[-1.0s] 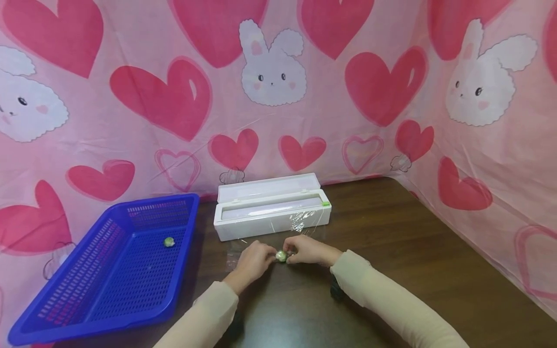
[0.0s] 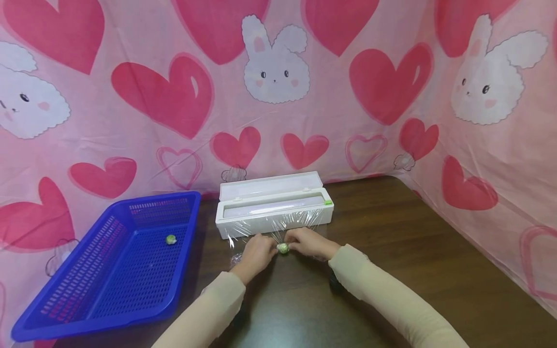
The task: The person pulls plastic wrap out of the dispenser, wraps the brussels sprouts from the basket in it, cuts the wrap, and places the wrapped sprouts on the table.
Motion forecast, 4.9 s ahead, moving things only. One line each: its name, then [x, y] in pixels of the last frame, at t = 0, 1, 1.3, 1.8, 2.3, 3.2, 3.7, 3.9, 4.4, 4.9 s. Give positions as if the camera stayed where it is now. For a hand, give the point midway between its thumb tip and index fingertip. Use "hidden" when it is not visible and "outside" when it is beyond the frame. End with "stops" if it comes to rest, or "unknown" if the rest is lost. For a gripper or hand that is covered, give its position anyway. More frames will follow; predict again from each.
sheet of clear plastic wrap: [278, 238] [279, 237] [280, 237] [282, 236] [308, 242] stops
left hand: [276, 253] [276, 251] [277, 251] [277, 251] [284, 233] [315, 205] [325, 205] [325, 204] [329, 203] [325, 204]
right hand: [286, 249] [288, 252] [288, 252] [289, 251] [299, 231] [323, 202] [328, 202] stops

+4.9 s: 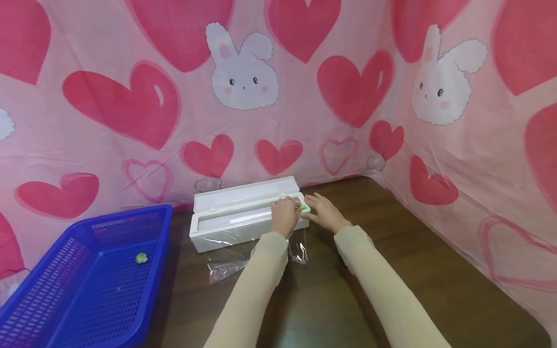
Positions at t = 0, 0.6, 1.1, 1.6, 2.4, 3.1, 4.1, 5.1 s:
sheet of clear plastic wrap: [241, 256] [241, 256] [241, 256] [241, 256] [241, 256] [241, 256] [241, 256] [256, 247]
green slide cutter tab: [305, 208] [302, 208] [301, 208] [297, 209] [254, 219] [201, 229] hidden hidden
left hand: [301, 208] [299, 211] [297, 211] [294, 211] [251, 221] [190, 233] [200, 227] [204, 235]

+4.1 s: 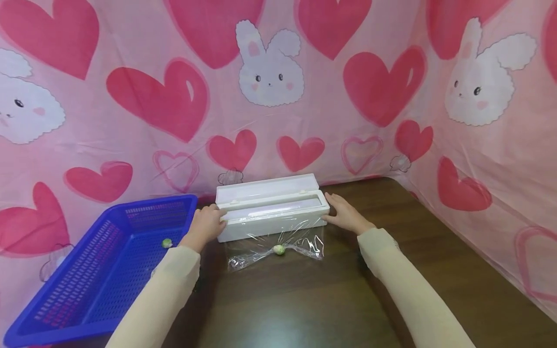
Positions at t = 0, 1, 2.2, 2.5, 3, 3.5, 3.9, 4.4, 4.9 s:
sheet of clear plastic wrap: [276, 241] [275, 240] [277, 248] [277, 251] [280, 254] stops
left hand: [223, 218] [227, 226] [227, 253] [228, 263] [232, 278] [228, 284] [234, 271] [265, 255] [271, 254]
right hand: [324, 206] [319, 213] [328, 232] [330, 242] [332, 254] [331, 257] [323, 243] [298, 237] [282, 248]

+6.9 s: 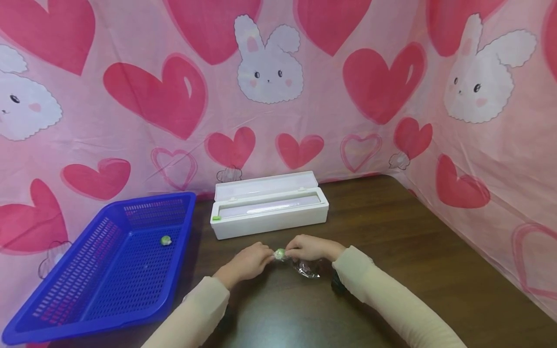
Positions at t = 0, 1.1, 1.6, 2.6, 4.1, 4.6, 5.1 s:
left hand: [273, 263] [275, 260] [272, 266] [275, 262] [277, 259] [275, 254] [273, 252]

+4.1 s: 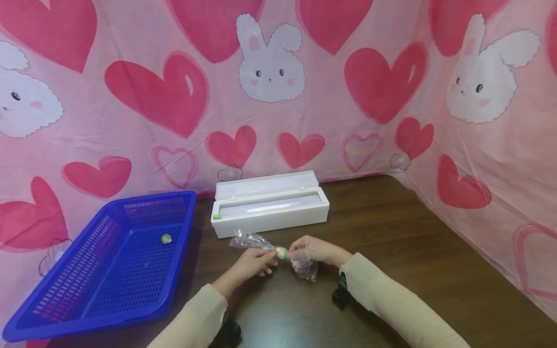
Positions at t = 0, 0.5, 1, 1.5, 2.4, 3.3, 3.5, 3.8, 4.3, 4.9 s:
left hand: [277, 258] [276, 253] [273, 251] [271, 251] [268, 250] [266, 249] [267, 250] [268, 251] [271, 254] [277, 260]
right hand: [289, 260] [285, 264] [283, 262] [285, 259] [284, 270] [290, 279] [286, 277] [286, 264] [279, 245] [263, 229]

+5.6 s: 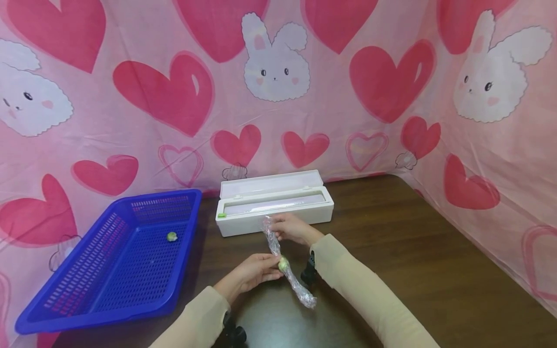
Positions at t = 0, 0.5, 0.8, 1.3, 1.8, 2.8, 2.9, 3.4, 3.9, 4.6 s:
green brussels sprout: [284, 265] [285, 267] [285, 268] [278, 260] [272, 251] [275, 251] stops
sheet of clear plastic wrap: [284, 265] [285, 267] [285, 268] [279, 261] [273, 252] [274, 249] [273, 247] [271, 244] stops
left hand: [283, 263] [284, 266] [284, 267] [277, 258] [271, 249] stops
right hand: [265, 228] [262, 228] [265, 228] [279, 234] [284, 253] [281, 256] [280, 254] [277, 249] [278, 250] [276, 256]

